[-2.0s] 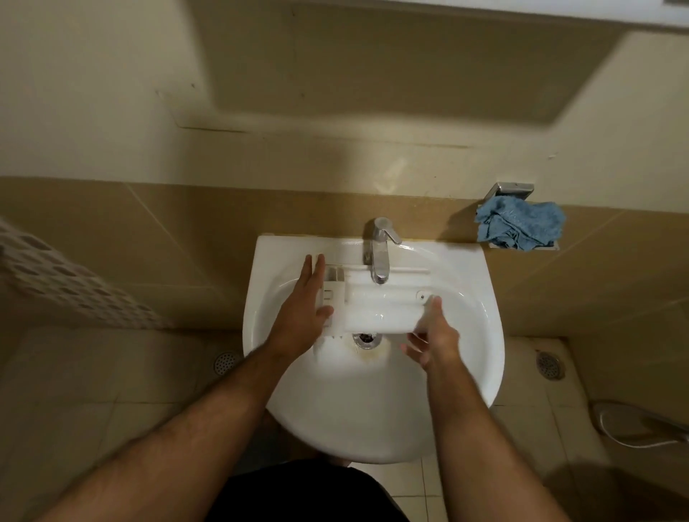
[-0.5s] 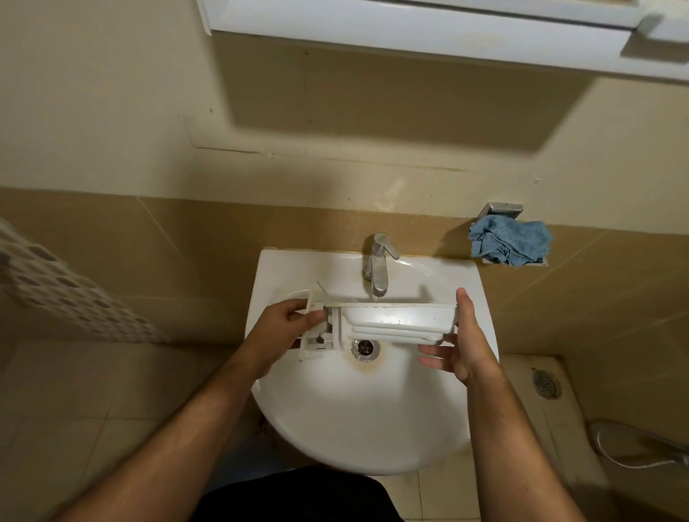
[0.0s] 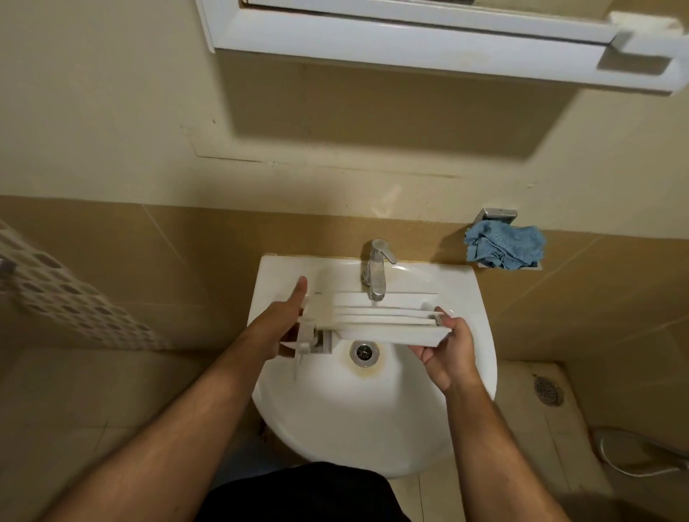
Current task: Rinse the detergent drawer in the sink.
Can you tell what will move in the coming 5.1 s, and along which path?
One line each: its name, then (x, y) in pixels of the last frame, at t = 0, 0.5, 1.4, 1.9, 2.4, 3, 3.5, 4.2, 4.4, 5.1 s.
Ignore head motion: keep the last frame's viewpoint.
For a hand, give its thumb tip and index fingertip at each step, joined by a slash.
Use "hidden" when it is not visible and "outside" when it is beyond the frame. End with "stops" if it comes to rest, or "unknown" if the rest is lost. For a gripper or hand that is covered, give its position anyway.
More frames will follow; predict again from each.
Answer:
white detergent drawer: (368, 323) (373, 329) (365, 339) (352, 335) (342, 301) (391, 258) (456, 169) (485, 137) (496, 117) (474, 172)
left hand: (306, 278)/(316, 317) (321, 340)/(319, 346) (314, 346)/(317, 346) (309, 355)/(298, 321) (304, 331)/(309, 280) (304, 314)/(295, 268) (392, 239)/(393, 229) (402, 208)/(405, 190) (409, 194)/(410, 175) (406, 229)/(410, 229)
right hand: (434, 319)/(429, 310) (443, 313)/(437, 307) (432, 304)/(426, 293) (426, 331)/(421, 306) (395, 304)/(396, 287) (467, 292)/(461, 299) (556, 218)/(535, 226) (574, 203)/(551, 209) (588, 191)/(568, 205) (565, 231)/(549, 253)

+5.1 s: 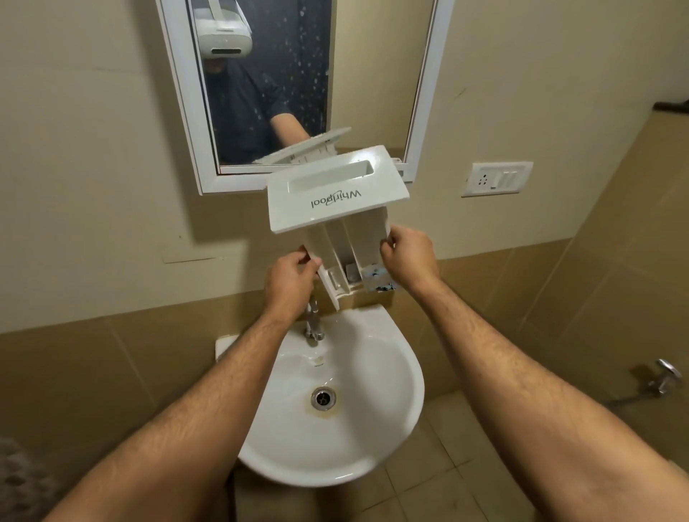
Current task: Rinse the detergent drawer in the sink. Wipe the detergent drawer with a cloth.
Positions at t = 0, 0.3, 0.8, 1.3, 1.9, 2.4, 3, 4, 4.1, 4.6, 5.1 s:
white detergent drawer: (341, 223) (333, 229) (311, 260) (290, 304) (321, 332) (335, 322) (335, 327) outside outside hidden hidden
blue cloth: (381, 281) (381, 281) (381, 281) (381, 281) (381, 281) (391, 275) (396, 267) outside outside hidden hidden
left hand: (320, 257)/(322, 258) (310, 266)/(313, 264) (289, 297)/(293, 299) (282, 334)/(281, 333) (311, 354)/(315, 351) (329, 340)/(332, 339) (332, 349)/(332, 349) outside outside unknown
right hand: (387, 239)/(383, 248) (380, 247)/(378, 256) (361, 278)/(357, 287) (335, 303)/(336, 309) (388, 259)/(383, 263) (394, 277)/(394, 272) (385, 267)/(392, 261) outside outside unknown

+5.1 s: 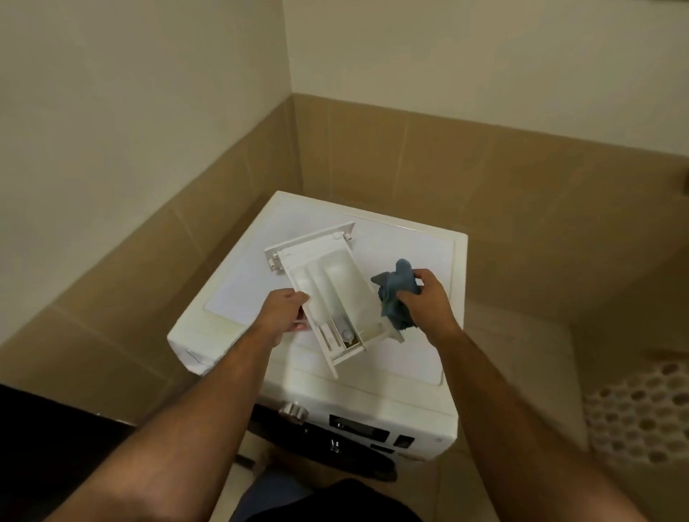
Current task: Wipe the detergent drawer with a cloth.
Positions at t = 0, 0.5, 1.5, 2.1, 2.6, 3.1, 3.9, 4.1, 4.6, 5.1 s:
white detergent drawer: (331, 293) (320, 269) (322, 269) (322, 268) (320, 265) (322, 266) (327, 263) (328, 263) (328, 265) (325, 261)
blue cloth: (395, 293) (374, 273) (346, 240) (349, 239) (346, 244) (346, 252) (351, 257) (347, 235) (355, 274) (373, 275)
left hand: (307, 296)/(310, 302) (298, 267)/(302, 270) (307, 215)/(317, 210) (319, 265)/(331, 221) (300, 277)/(326, 220) (304, 278)/(327, 220) (320, 250)/(337, 217) (322, 247)/(338, 218) (319, 234)/(338, 214) (313, 216)/(322, 202)
right hand: (397, 282)/(405, 272) (379, 276)/(384, 264) (352, 236)/(352, 243) (351, 242)/(358, 241) (348, 255)/(355, 239) (356, 257)/(364, 250) (358, 259)/(366, 254) (352, 244)/(348, 242) (361, 280)/(365, 283) (390, 271)/(385, 267)

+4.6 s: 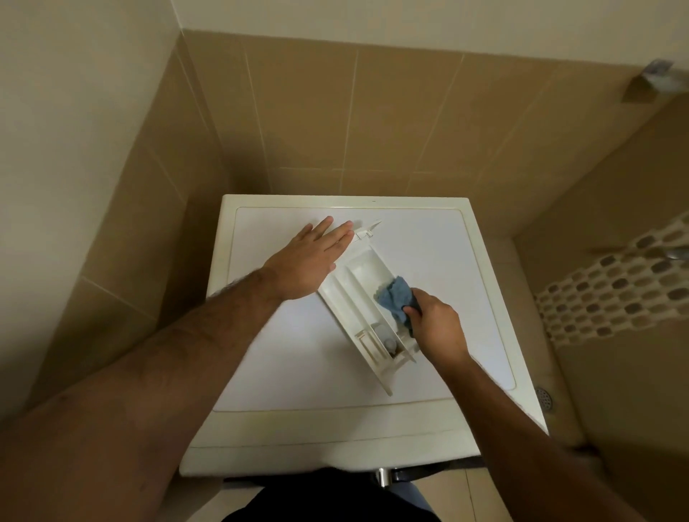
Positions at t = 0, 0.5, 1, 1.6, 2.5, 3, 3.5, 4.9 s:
blue cloth: (396, 298) (437, 305) (409, 308) (424, 257) (364, 256) (362, 266) (371, 272) (359, 274)
left hand: (333, 258)/(351, 227) (327, 243)/(327, 217) (315, 249)/(315, 238) (314, 250)/(314, 238) (312, 248)/(309, 237) stops
right hand: (406, 304)/(407, 304) (454, 293)/(444, 289) (412, 294)/(415, 304) (434, 242)/(431, 228) (379, 279)/(373, 279) (375, 280)/(371, 276) (382, 295)/(380, 288) (361, 267)/(358, 275)

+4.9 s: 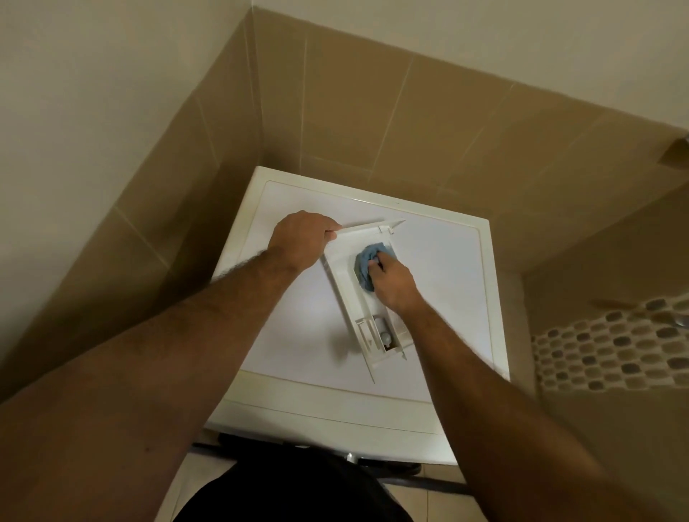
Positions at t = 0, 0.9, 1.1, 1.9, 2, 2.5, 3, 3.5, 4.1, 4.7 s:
white detergent drawer: (369, 295) (366, 300) (366, 298) (366, 301) (365, 300) (361, 304) (361, 307) (368, 310) (364, 299) (370, 309)
blue cloth: (369, 265) (389, 314) (387, 335) (391, 369) (391, 352) (367, 291) (352, 279) (357, 286) (363, 320) (374, 365)
left hand: (330, 231)/(327, 219) (330, 232)/(328, 224) (329, 231)/(329, 224) (329, 231)/(330, 222) (330, 232)/(330, 223) (322, 232)/(320, 228) (325, 234)/(324, 235) (325, 233)/(321, 234) (325, 229)/(315, 233) (331, 233)/(322, 237)
right hand: (373, 258)/(368, 266) (407, 318)/(399, 305) (398, 343)/(394, 348) (398, 364)/(391, 356) (402, 339)/(396, 336) (378, 283)/(371, 272) (358, 282)/(357, 273) (371, 306)/(367, 301) (362, 332)/(365, 333) (378, 381)/(379, 377)

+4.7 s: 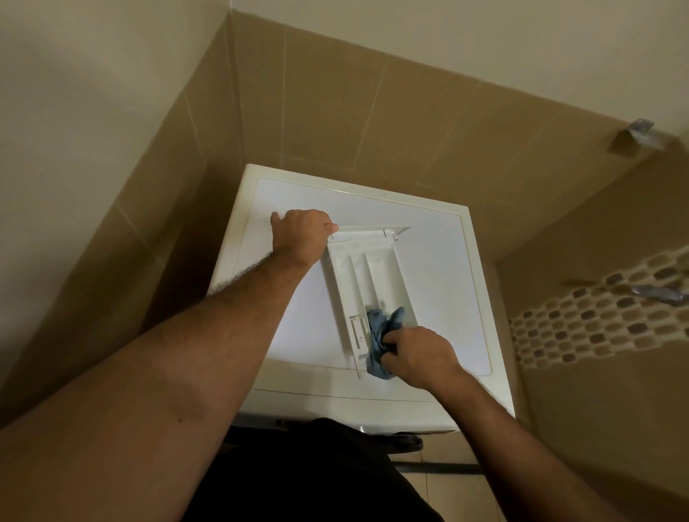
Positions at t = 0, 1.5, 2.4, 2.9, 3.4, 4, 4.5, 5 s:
blue cloth: (381, 340) (352, 255) (348, 262) (351, 262) (357, 281) (377, 335) (360, 347) (350, 261)
right hand: (387, 353)/(386, 351) (363, 246)/(365, 239) (354, 269)/(350, 264) (354, 273)/(353, 270) (365, 302)/(359, 300) (389, 364)/(371, 354) (372, 360)/(366, 357) (360, 262)/(352, 251)

